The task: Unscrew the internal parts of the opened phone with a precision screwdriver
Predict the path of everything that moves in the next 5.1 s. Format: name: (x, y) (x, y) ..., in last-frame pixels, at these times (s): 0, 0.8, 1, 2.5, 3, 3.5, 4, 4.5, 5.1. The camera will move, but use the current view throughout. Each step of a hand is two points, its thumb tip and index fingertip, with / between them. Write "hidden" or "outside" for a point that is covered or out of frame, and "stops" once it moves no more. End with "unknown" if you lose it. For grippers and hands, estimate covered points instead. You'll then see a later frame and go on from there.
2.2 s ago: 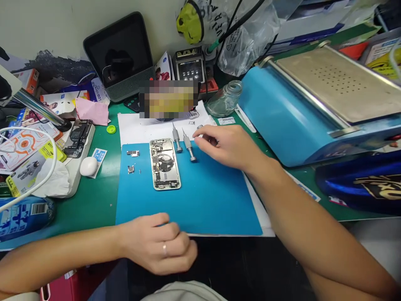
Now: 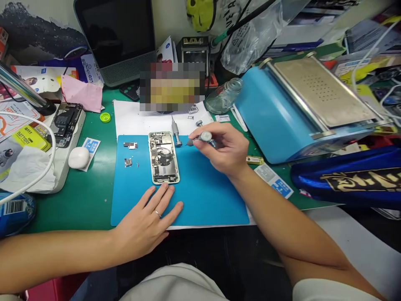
light gray precision screwdriver: (198, 140) (200, 138) (206, 139) (173, 157) (174, 155) (192, 145) (187, 152) (184, 153) (185, 154)
left hand: (171, 233)/(183, 204) (171, 231)/(183, 205) (170, 231)/(183, 204) (170, 230)/(183, 204) (170, 231)/(183, 204) (167, 183)/(164, 174) (167, 181)/(169, 177) (168, 181)/(169, 179) (166, 182)/(168, 182)
right hand: (194, 141)/(196, 138) (197, 142)/(190, 141) (199, 141)/(204, 125) (170, 164)/(174, 146) (171, 162)/(175, 145) (189, 146)/(198, 128) (183, 156)/(193, 136) (180, 158)/(190, 137) (180, 160)/(189, 140)

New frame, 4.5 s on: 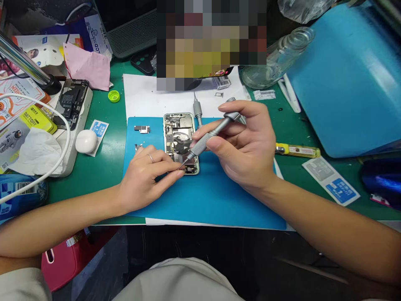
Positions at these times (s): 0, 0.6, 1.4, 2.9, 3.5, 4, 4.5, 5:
light gray precision screwdriver: (211, 135) (212, 138) (207, 142) (197, 157) (187, 163) (185, 165) stops
left hand: (183, 171)/(184, 169) (181, 172)/(182, 173) (180, 173)/(181, 176) (189, 213)/(177, 210) stops
right hand: (203, 143)/(221, 114) (203, 146)/(221, 117) (201, 152)/(218, 121) (193, 167)/(213, 139) (185, 173)/(194, 153) (186, 172)/(186, 155) (186, 172)/(186, 159) (187, 172)/(187, 155)

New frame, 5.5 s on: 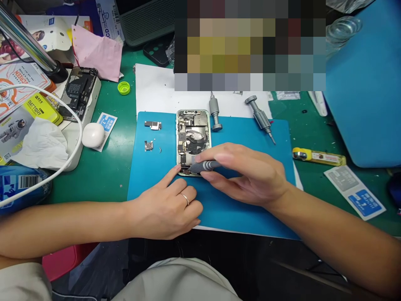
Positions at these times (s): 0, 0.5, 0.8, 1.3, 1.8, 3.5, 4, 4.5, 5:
light gray precision screwdriver: (202, 167) (201, 171) (200, 171) (197, 170) (202, 167) (208, 163) (214, 166) (230, 172) (226, 162)
right hand: (202, 172)/(217, 157) (206, 177)/(200, 168) (208, 178)/(197, 170) (207, 177)/(196, 171) (205, 174)/(198, 164) (197, 174)/(206, 155) (197, 173)/(199, 156) (199, 174)/(200, 157) (205, 172)/(211, 154)

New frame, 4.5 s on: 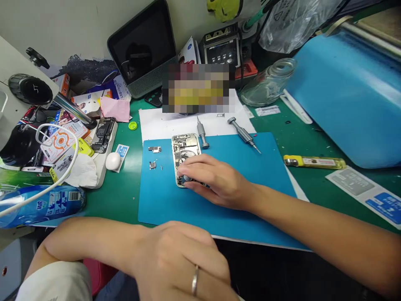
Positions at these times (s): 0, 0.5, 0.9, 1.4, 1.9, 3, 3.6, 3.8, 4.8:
light gray precision screwdriver: (187, 178) (186, 176) (231, 137) (211, 145) (207, 131) stops
dark gray precision screwdriver: (244, 135) (244, 135) (244, 135) (244, 135) (244, 135) (245, 132) (245, 132) (235, 137) (229, 132)
left hand: outside/(204, 263) (205, 240)/(215, 207) (201, 240)/(215, 205) unknown
right hand: (188, 184)/(176, 171) (191, 182)/(179, 169) (229, 139)/(214, 134) (223, 148)/(212, 154) (214, 158)/(216, 158) (245, 122)/(247, 125) (227, 138)/(227, 132) (229, 140)/(222, 137) (231, 141)/(237, 118)

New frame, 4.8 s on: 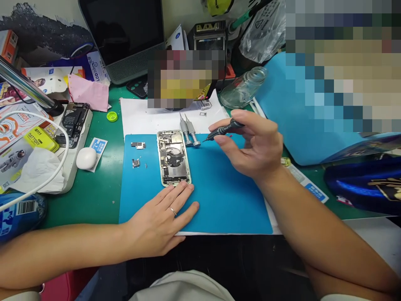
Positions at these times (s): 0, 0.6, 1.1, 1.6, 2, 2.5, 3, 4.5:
dark gray precision screwdriver: (222, 130) (210, 142) (182, 157) (188, 166) (215, 121) (218, 112) (219, 113) (197, 121)
right hand: (217, 141)/(230, 116) (207, 149)/(225, 126) (191, 167)/(207, 149) (190, 177)/(187, 178) (206, 131)/(200, 115) (210, 116)/(211, 98) (212, 116)/(202, 114) (190, 127)/(184, 112)

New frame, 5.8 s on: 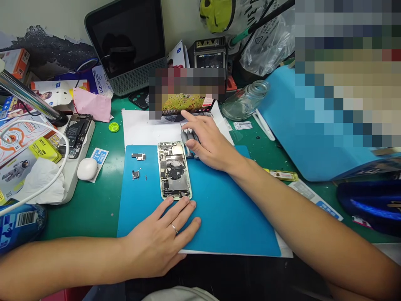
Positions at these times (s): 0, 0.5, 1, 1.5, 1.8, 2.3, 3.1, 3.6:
right hand: (187, 145)/(178, 131) (188, 146)/(175, 127) (189, 144)/(176, 130) (189, 144)/(176, 132) (189, 144)/(177, 131) (191, 141)/(179, 128) (202, 128)/(189, 118) (203, 128)/(193, 121)

